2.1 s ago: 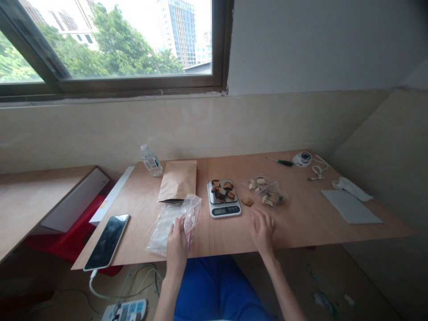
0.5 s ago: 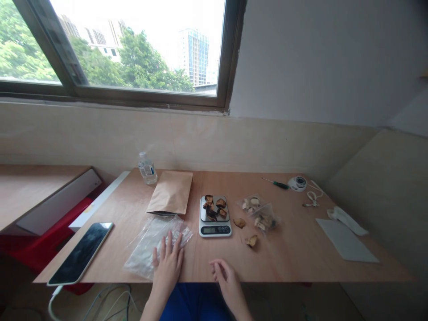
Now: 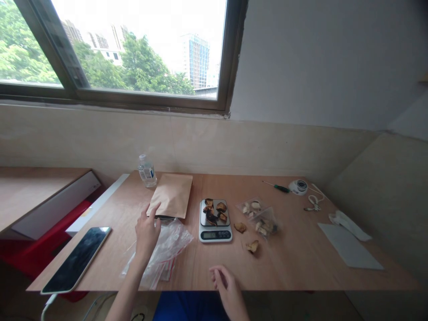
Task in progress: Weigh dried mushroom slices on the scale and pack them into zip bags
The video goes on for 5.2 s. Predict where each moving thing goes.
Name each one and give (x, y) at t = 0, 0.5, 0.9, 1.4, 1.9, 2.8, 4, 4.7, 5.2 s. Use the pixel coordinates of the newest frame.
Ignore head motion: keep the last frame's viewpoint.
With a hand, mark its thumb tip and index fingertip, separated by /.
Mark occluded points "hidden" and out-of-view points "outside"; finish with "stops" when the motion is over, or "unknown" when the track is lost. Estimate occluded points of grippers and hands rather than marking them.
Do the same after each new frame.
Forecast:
tan dried mushroom slice: (240, 227) (240, 227) (240, 227) (240, 227) (240, 227) (241, 225) (222, 208) stops
dark-rimmed dried mushroom slice: (209, 202) (208, 202) (222, 199) (220, 197) (214, 198) (235, 208) stops
left hand: (158, 218)/(159, 204) (166, 240)/(172, 230) (162, 251)/(170, 241) (175, 252)/(183, 244) (172, 254)/(179, 248) stops
right hand: (215, 273)/(209, 275) (207, 202)/(207, 197) (221, 191)/(217, 191) (229, 198)/(223, 196) (213, 196)/(211, 193) (239, 223)/(235, 219) (236, 209)/(233, 205) (246, 237)/(241, 232) (246, 237)/(241, 234)

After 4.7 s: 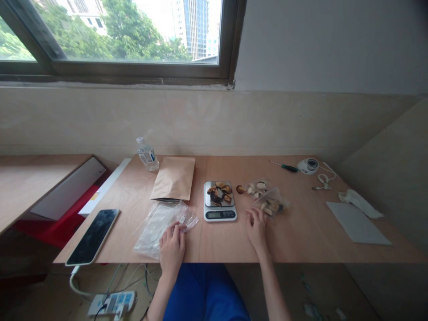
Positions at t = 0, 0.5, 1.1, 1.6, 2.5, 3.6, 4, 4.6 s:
curled dried mushroom slice: (254, 226) (254, 226) (254, 226) (254, 226) (254, 226) (254, 226) (255, 226) (225, 183)
brown oval dried mushroom slice: hidden hidden hidden (220, 183) (235, 190) (245, 215) stops
right hand: (250, 216)/(245, 211) (250, 216)/(245, 213) (237, 194)/(233, 191) (218, 184)/(219, 183) (241, 186)/(235, 185) (234, 186)/(226, 184) (251, 227)/(252, 215) (222, 185)/(221, 178)

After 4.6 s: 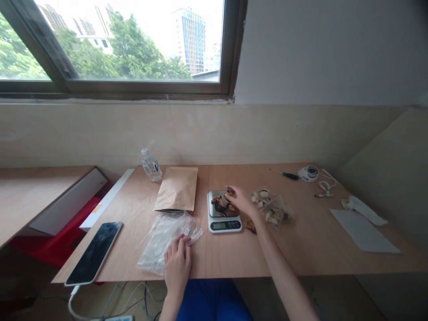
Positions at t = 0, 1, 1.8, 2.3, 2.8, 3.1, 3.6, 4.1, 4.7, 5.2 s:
clear zip bag with red seal: (171, 238) (171, 238) (168, 239) (167, 238) (168, 239) (180, 233) (197, 233) (215, 225) (198, 219) (204, 221)
left hand: (187, 246)/(190, 240) (187, 246)/(190, 241) (178, 250)/(181, 241) (180, 246)/(180, 240) (177, 246)/(176, 238) (186, 250)/(187, 240) (211, 251)/(213, 235) (198, 233)/(198, 234) (193, 222)/(193, 224) (201, 223)/(201, 223)
right hand: (226, 195)/(225, 187) (256, 221)/(253, 216) (254, 225)/(253, 224) (251, 226)/(252, 224) (255, 226)/(258, 221) (215, 243)/(212, 234) (214, 241)/(205, 236) (234, 224)/(223, 228) (226, 212)/(222, 202) (230, 205)/(228, 201)

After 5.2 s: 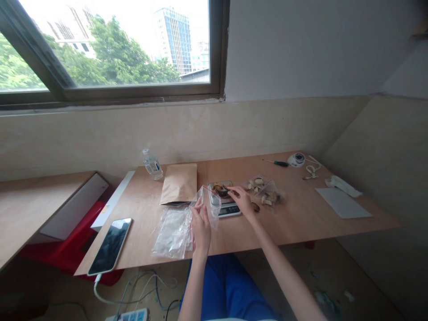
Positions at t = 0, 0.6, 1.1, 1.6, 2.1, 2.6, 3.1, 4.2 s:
bunch of dark dried mushroom slices: (222, 191) (222, 192) (221, 188) (205, 213) (207, 213) stops
orange-brown dried mushroom slice: (217, 187) (217, 187) (217, 187) (213, 191) (217, 189) (212, 191) (205, 205) (207, 209)
left hand: (205, 208)/(205, 208) (199, 209)/(199, 210) (200, 209)/(200, 209) (193, 211)/(194, 211) (195, 212)/(195, 212) stops
right hand: (229, 192)/(227, 189) (221, 194)/(219, 187) (218, 191)/(217, 186) (211, 195)/(211, 184) (220, 191)/(214, 186) (205, 194)/(203, 185) (207, 188)/(201, 184) (229, 187)/(225, 182)

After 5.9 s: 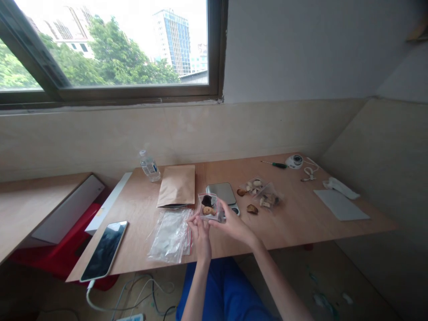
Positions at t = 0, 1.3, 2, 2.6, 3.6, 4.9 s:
clear zip bag with red seal: (211, 210) (218, 223) (219, 224) (220, 226) (225, 223) (226, 223)
bunch of dark dried mushroom slices: (210, 207) (214, 227) (214, 228) (216, 230) (220, 224) (222, 225)
left hand: (198, 218)/(199, 215) (201, 215)/(206, 217) (200, 219)/(205, 219) (203, 223)/(207, 222) (208, 215)/(211, 215) (208, 216)/(208, 215)
right hand: (212, 222)/(215, 197) (237, 215)/(236, 213) (242, 215)/(238, 213) (242, 212)/(234, 210) (241, 211)/(239, 211) (245, 210)/(243, 209)

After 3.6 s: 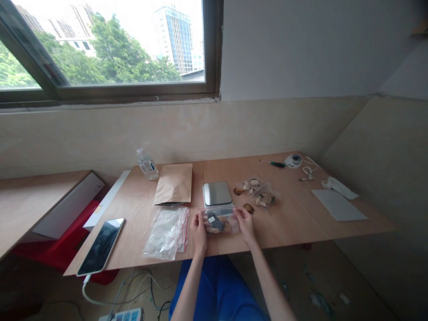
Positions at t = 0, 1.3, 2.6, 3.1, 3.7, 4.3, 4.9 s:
left hand: (202, 214)/(206, 213) (202, 215)/(203, 214) (206, 215)/(207, 214) (206, 215)/(207, 214) (209, 216)/(210, 215) (210, 217)/(211, 215) (213, 218)/(214, 218)

